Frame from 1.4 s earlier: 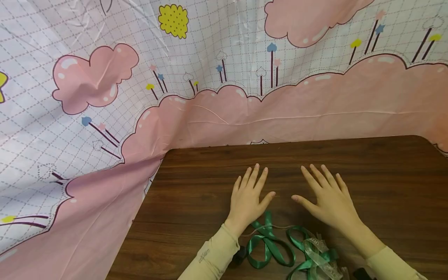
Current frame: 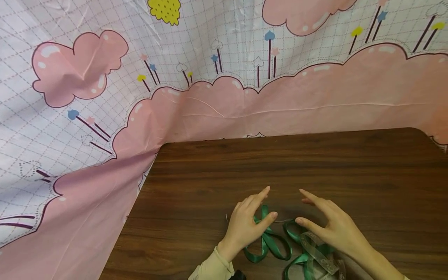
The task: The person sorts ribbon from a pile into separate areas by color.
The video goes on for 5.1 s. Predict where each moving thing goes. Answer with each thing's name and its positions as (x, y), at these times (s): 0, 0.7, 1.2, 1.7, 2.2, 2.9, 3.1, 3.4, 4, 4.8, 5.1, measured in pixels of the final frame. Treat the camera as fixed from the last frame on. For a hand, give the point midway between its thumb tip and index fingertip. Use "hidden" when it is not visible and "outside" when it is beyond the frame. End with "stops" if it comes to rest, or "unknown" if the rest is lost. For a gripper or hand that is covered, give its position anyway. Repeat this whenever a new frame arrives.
narrow sheer ribbon with gold motifs: (286, 221) (286, 221) (281, 223) (293, 230) (290, 220) (285, 204) (285, 201) (285, 196) (288, 185) (288, 174) (289, 172)
left hand: (275, 199) (275, 207) (277, 212) (290, 213) (277, 201) (255, 186) (250, 182) (245, 178) (238, 173) (235, 169) (235, 168)
right hand: (301, 205) (300, 209) (296, 209) (290, 221) (298, 214) (313, 199) (319, 196) (324, 191) (337, 175) (345, 161) (348, 160)

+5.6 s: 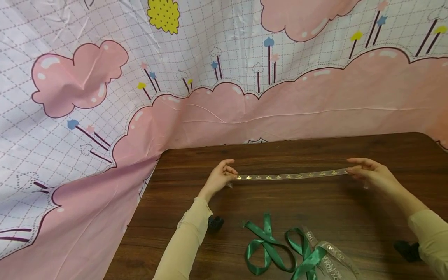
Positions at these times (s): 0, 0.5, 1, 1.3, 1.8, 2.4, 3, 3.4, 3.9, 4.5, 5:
green satin ribbon: (268, 245) (268, 245) (268, 245) (268, 245) (268, 245) (268, 245) (268, 245) (273, 252) (289, 252) (288, 245) (293, 233)
left hand: (239, 167) (241, 166) (238, 166) (239, 164) (245, 169) (265, 195) (273, 220) (276, 228) (285, 235) (277, 228) (273, 225)
right hand: (348, 164) (343, 168) (348, 161) (348, 158) (332, 167) (305, 199) (287, 248) (289, 258) (291, 236) (301, 226) (317, 210)

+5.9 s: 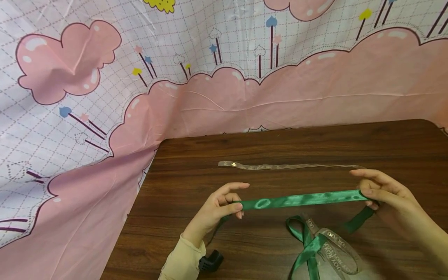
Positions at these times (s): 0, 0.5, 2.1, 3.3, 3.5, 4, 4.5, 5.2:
green satin ribbon: (302, 200) (304, 195) (300, 188) (305, 187) stops
left hand: (248, 194) (237, 186) (222, 178) (209, 174) (210, 170) (239, 173) (280, 186) (311, 212)
right hand: (359, 179) (375, 177) unknown

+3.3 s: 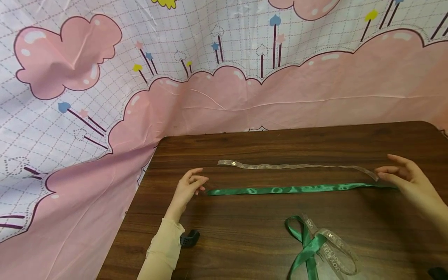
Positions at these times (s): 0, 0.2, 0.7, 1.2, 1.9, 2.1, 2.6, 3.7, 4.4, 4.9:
sheer ribbon with gold lettering: (333, 248) (333, 248) (333, 248) (333, 248) (333, 248) (335, 248) (323, 238) (315, 228) (308, 217) (305, 210)
left hand: (209, 173) (209, 169) (239, 173) (280, 187) (310, 214) (310, 218) (311, 217) (293, 209) (264, 196) (247, 189)
right hand: (386, 163) (381, 162) (368, 171) (353, 189) (335, 212) (333, 219) (326, 221) (338, 215) (353, 209) (368, 205)

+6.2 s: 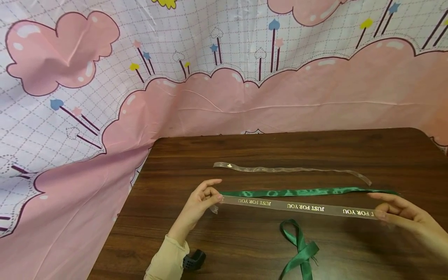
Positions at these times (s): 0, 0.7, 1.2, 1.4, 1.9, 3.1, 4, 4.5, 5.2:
sheer ribbon with gold lettering: (298, 207) (298, 195) (295, 176) (294, 169) stops
left hand: (224, 187) (230, 175) (236, 161) (238, 158) (239, 158) (240, 159) (251, 171) (257, 181) (261, 195)
right hand: (377, 203) (372, 182) (358, 161) (353, 157) (340, 159) (349, 159) (341, 173) (334, 186) (324, 208)

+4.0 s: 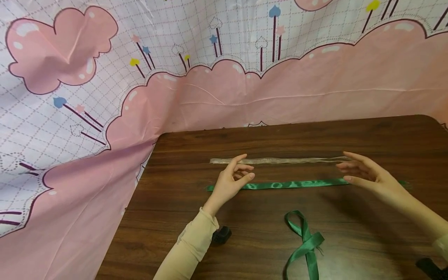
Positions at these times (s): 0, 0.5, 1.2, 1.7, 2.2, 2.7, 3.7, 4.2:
left hand: (254, 164) (259, 174) (264, 188) (265, 202) (271, 213) (277, 223) (295, 237) (298, 239)
right hand: (346, 165) (339, 178) (328, 200) (322, 215) (319, 226) (316, 247) (313, 244) (319, 225)

